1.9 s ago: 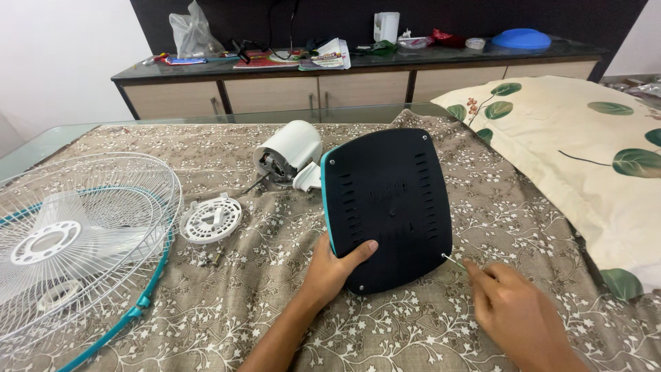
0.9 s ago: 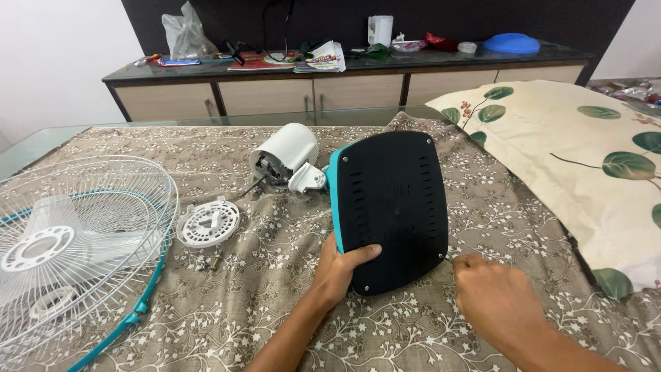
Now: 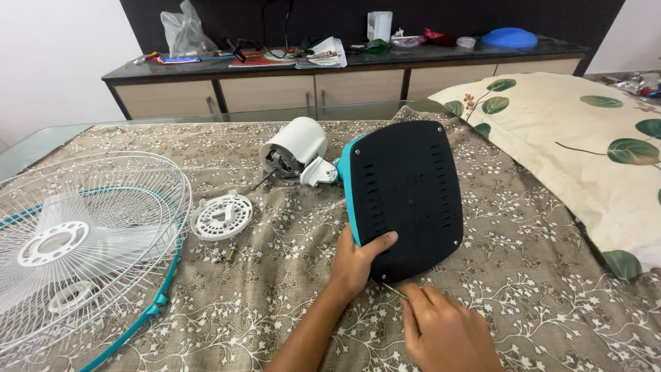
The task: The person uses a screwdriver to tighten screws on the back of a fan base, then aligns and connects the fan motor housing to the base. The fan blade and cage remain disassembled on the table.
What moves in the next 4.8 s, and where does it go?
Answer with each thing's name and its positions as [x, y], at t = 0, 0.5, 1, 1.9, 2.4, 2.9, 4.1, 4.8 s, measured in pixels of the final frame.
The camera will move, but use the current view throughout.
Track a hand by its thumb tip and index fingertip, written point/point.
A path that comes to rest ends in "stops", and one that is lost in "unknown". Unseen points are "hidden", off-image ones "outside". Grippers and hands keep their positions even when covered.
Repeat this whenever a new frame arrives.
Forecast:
teal fan base with black bottom: [402, 202] [401, 204] [402, 202] [403, 196] [394, 203] [390, 209] [397, 211] [405, 210]
green screwdriver: [404, 296] [403, 293] [407, 280] [414, 253] [395, 163] [384, 155] [366, 152] [369, 152]
left hand: [392, 237]/[384, 223] [392, 239]/[387, 225] [391, 235]/[385, 225] [390, 233]/[380, 219] [379, 218]/[378, 213] [380, 219]/[377, 219] [394, 235]/[369, 201] [393, 234]/[370, 201]
right hand: [409, 305]/[406, 288] [409, 301]/[409, 285] [420, 322]/[413, 293] [413, 255]/[417, 239] [395, 169]/[393, 158] [384, 159]/[382, 149] [403, 160]/[403, 160] [372, 158]/[390, 150]

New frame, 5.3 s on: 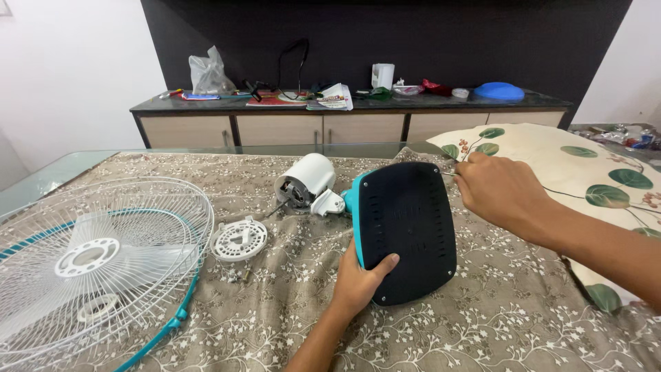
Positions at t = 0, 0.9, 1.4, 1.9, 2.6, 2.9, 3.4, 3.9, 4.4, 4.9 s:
teal fan base with black bottom: [403, 232] [402, 231] [403, 233] [402, 233] [400, 232] [404, 233] [400, 231] [400, 233] [415, 217] [431, 199]
green screwdriver: [454, 176] [452, 173] [449, 174] [443, 174] [442, 176] [489, 211] [520, 245] [524, 247] [525, 253] [525, 253]
left hand: [395, 259]/[381, 236] [395, 257]/[381, 238] [394, 261]/[379, 236] [392, 272]/[383, 241] [392, 270]/[382, 238] [394, 273]/[384, 246] [389, 267]/[382, 244] [392, 270]/[382, 250] [418, 262]/[401, 233] [413, 275]/[403, 249]
right hand: [459, 180]/[467, 178] [457, 178]/[468, 185] [464, 180]/[465, 181] [465, 178]/[466, 182] [449, 178]/[458, 178] [477, 207]/[480, 207] [516, 246]/[517, 231] [510, 241]/[512, 237] [412, 301]/[431, 228] [436, 255]/[458, 212]

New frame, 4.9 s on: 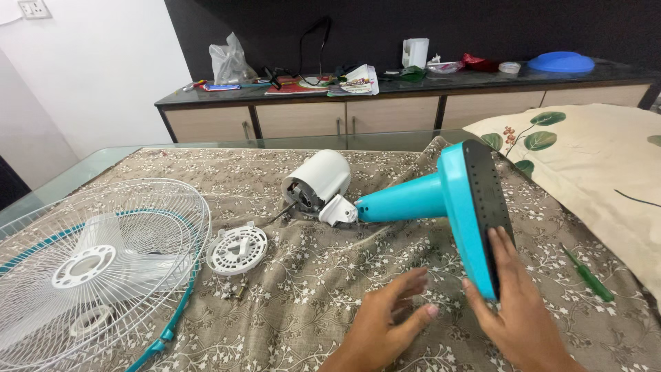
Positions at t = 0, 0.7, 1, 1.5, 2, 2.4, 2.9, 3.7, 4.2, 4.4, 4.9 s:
teal fan base with black bottom: [462, 210] [477, 191] [478, 192] [489, 208] [482, 220] [483, 218] [493, 221] [508, 212] [499, 210] [497, 214] [499, 207]
left hand: [433, 311]/[423, 272] [404, 306]/[391, 256] [419, 321]/[418, 284] [421, 324]/[416, 284] [350, 261]/[351, 251] [289, 238]/[270, 217] [288, 232]/[268, 211] [298, 228]/[279, 210] [299, 236]/[288, 213] [298, 236]/[282, 214] [295, 214]/[292, 211]
right hand: [466, 282]/[498, 229] [517, 259]/[528, 228] [498, 251]/[516, 226] [508, 261]/[546, 238] [480, 287]/[534, 239] [477, 278]/[541, 224] [488, 289]/[512, 246] [506, 258]/[538, 241] [504, 261]/[536, 241] [491, 269]/[528, 233] [495, 253]/[514, 240]

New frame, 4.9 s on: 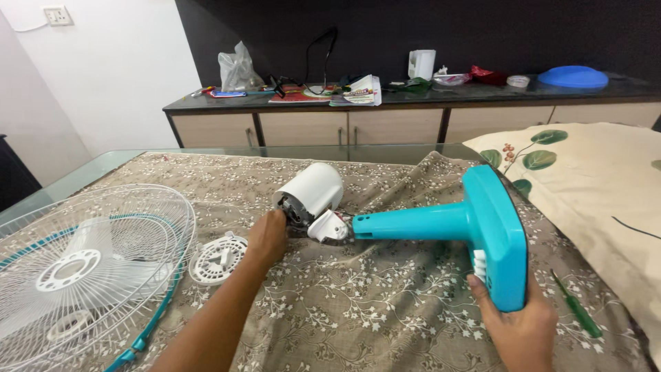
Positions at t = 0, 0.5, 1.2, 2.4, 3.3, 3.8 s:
teal fan base with black bottom: [483, 229] [504, 228] [506, 242] [511, 250] stops
white fan motor housing: [310, 195] [308, 195] [304, 255] [295, 263] [285, 262] [284, 262]
left hand: [282, 228]/[280, 225] [295, 224]/[292, 231] [289, 286]/[296, 294] [334, 318]/[346, 310] [326, 272]/[341, 269] [333, 272]/[348, 265]
right hand: [473, 278]/[494, 265] [506, 272]/[530, 263] [518, 291]/[553, 270] [536, 305]/[602, 270] [433, 340]/[430, 320] [422, 263]/[420, 274]

